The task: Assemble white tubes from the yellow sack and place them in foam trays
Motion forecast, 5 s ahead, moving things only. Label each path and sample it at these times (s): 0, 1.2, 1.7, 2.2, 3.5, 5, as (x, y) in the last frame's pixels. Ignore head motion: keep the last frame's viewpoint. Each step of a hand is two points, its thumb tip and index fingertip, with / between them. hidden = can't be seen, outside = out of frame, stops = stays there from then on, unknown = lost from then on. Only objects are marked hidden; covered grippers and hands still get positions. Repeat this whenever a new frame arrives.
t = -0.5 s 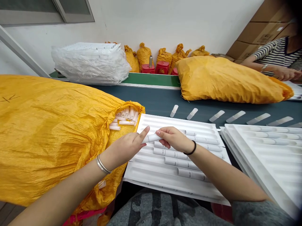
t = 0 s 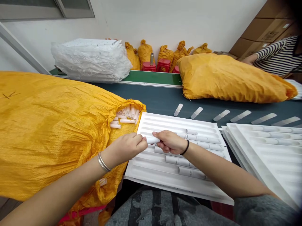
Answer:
white tube: (152, 139) hidden hidden (185, 111) stops

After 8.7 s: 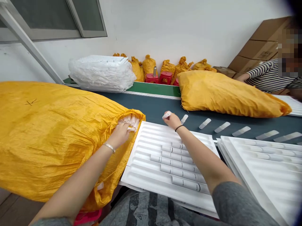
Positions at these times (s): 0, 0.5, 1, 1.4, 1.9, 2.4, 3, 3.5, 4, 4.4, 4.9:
white tube: (167, 115) (173, 120) stops
white tube: (131, 128) (135, 130) (147, 146) (157, 158) (149, 160) (163, 117) (170, 117) stops
white tube: hidden hidden hidden hidden hidden hidden (135, 137) (153, 148) (153, 147) (147, 149) (162, 116)
white tube cap: hidden hidden (166, 144) (164, 154) (158, 158) hidden hidden hidden hidden hidden hidden
white tube cap: hidden hidden hidden hidden hidden (168, 156) (167, 154) (161, 151) (161, 152) (158, 158) hidden
left hand: (134, 133)/(134, 125) (135, 134)/(135, 130) (146, 150)/(147, 141) (154, 159)/(157, 152) (154, 166)/(153, 142) (118, 130)/(118, 126) (138, 143)/(139, 137) (151, 157)/(155, 145) (148, 156)/(151, 147) (149, 163)/(150, 143) (124, 125)/(125, 124)
right hand: (163, 121)/(164, 119) (172, 137)/(172, 137) (170, 149)/(168, 145) (169, 157)/(161, 149) (157, 161)/(153, 155) (162, 121)/(164, 120) (170, 156)/(170, 156) (165, 155)/(158, 147) (162, 148)/(158, 152) (155, 161)/(150, 154) (160, 119)/(163, 118)

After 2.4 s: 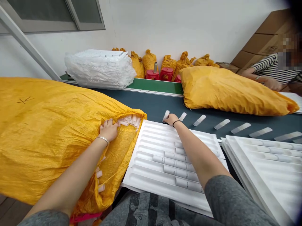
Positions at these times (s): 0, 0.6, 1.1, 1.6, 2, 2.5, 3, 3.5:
white tube: (166, 116) (179, 117) stops
white tube: hidden (139, 142) (163, 157) (161, 154) (154, 157) (165, 115) (169, 117) (169, 117)
white tube: hidden hidden hidden hidden hidden hidden (135, 126) (143, 144)
white tube cap: (170, 155) (170, 153) (165, 152) (164, 153) (161, 159) hidden hidden hidden
white tube cap: hidden hidden hidden hidden hidden (158, 159) (157, 158) (165, 141)
left hand: (118, 128)/(118, 124) (141, 144)/(141, 137) (155, 160)/(159, 146) (151, 158)/(155, 148) (152, 165)/(154, 144) (125, 123)/(126, 122) (135, 128)/(136, 126) (143, 146)/(138, 143)
right hand: (164, 119)/(166, 118) (173, 156)/(173, 156) (170, 157)/(163, 150) (166, 149)/(162, 153) (159, 163)/(153, 156) (163, 117)/(165, 116) (161, 163)/(162, 162) (170, 147)/(163, 137)

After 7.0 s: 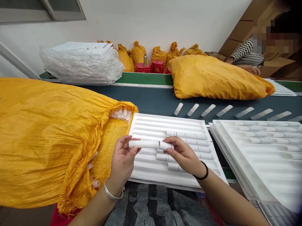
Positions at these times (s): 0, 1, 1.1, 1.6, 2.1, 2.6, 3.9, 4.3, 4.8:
white tube: (143, 144) (162, 114) (168, 106) (209, 111) stops
white tube: hidden hidden hidden (128, 113) (141, 139) (151, 145) (192, 110) stops
white tube cap: (171, 134) (171, 134) (171, 134) (171, 134) (170, 133) (171, 143) hidden hidden hidden
left hand: (135, 145)/(129, 138) (129, 136)/(128, 123) (120, 123)/(123, 119) (128, 113)/(130, 111) (141, 140)/(136, 132) (146, 145)/(140, 141) unknown
right hand: (168, 148)/(164, 141) (162, 117)/(162, 114) (166, 111)/(166, 109) (175, 131)/(174, 131) (173, 132)/(173, 133) (176, 145)/(171, 137) (285, 148)/(279, 141) (206, 144)/(201, 138) (181, 137)/(180, 135)

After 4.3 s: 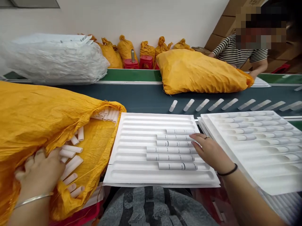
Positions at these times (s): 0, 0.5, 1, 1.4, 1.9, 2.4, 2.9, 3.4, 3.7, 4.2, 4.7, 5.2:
white tube: hidden (78, 156) (124, 172) (123, 177) (136, 130) (187, 111) stops
white tube: hidden hidden (91, 142) (91, 142) (91, 142) (101, 136) (122, 154) (135, 177) (135, 172) (162, 103) (165, 110) (165, 110)
white tube: hidden hidden (79, 177) (79, 177) (79, 177) (79, 177) (79, 177) (79, 177) (79, 177) (90, 165) (99, 154) (131, 155)
white tube cap: hidden (168, 131) (154, 149) (150, 155) (151, 127) hidden hidden hidden hidden hidden hidden hidden
white tube cap: hidden hidden hidden hidden hidden (181, 132) (177, 135) (154, 158) (152, 159) hidden hidden hidden
white tube cap: hidden hidden hidden hidden hidden hidden hidden (192, 137) (192, 137) (190, 133) (189, 132) (167, 145)
left hand: (64, 154)/(61, 147) (109, 148)/(109, 137) (134, 163)/(139, 148) (137, 166)/(141, 151) (125, 149)/(120, 131) (104, 138)/(103, 135) (128, 151)/(118, 139) (144, 165)/(142, 157) (143, 168)/(139, 162) unknown
right hand: (195, 140)/(190, 134) (170, 134)/(169, 133) (162, 152)/(151, 147) (154, 157)/(146, 149) (152, 128)/(151, 125) (175, 113)/(177, 114) (178, 140)/(175, 135) (162, 161)/(152, 154) (157, 164)/(147, 156) (158, 108)/(159, 107) (192, 128)/(192, 132) (171, 151)/(167, 141)

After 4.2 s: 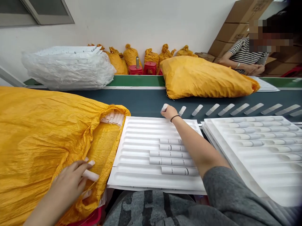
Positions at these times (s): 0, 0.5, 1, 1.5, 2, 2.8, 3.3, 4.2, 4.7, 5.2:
white tube: (164, 109) (167, 115) stops
white tube: (96, 165) (105, 155) (135, 157) (131, 168) (131, 166) (131, 164) (124, 154) (164, 116) stops
white tube: hidden hidden hidden hidden hidden hidden hidden (108, 151) (124, 163) (132, 169)
white tube cap: (193, 138) (193, 137) (170, 149) (156, 156) (153, 155) (146, 160) (133, 148) hidden hidden hidden
white tube cap: hidden hidden hidden hidden hidden hidden hidden (164, 140) (151, 160) (145, 164)
right hand: (161, 113)/(162, 111) (195, 132)/(195, 136) (173, 155)/(169, 145) (160, 162)/(153, 153) (154, 154)/(149, 152) (148, 166)/(140, 155) (134, 144)/(133, 141) (168, 142)/(167, 143) (154, 163)/(149, 155) (151, 167)/(141, 159)

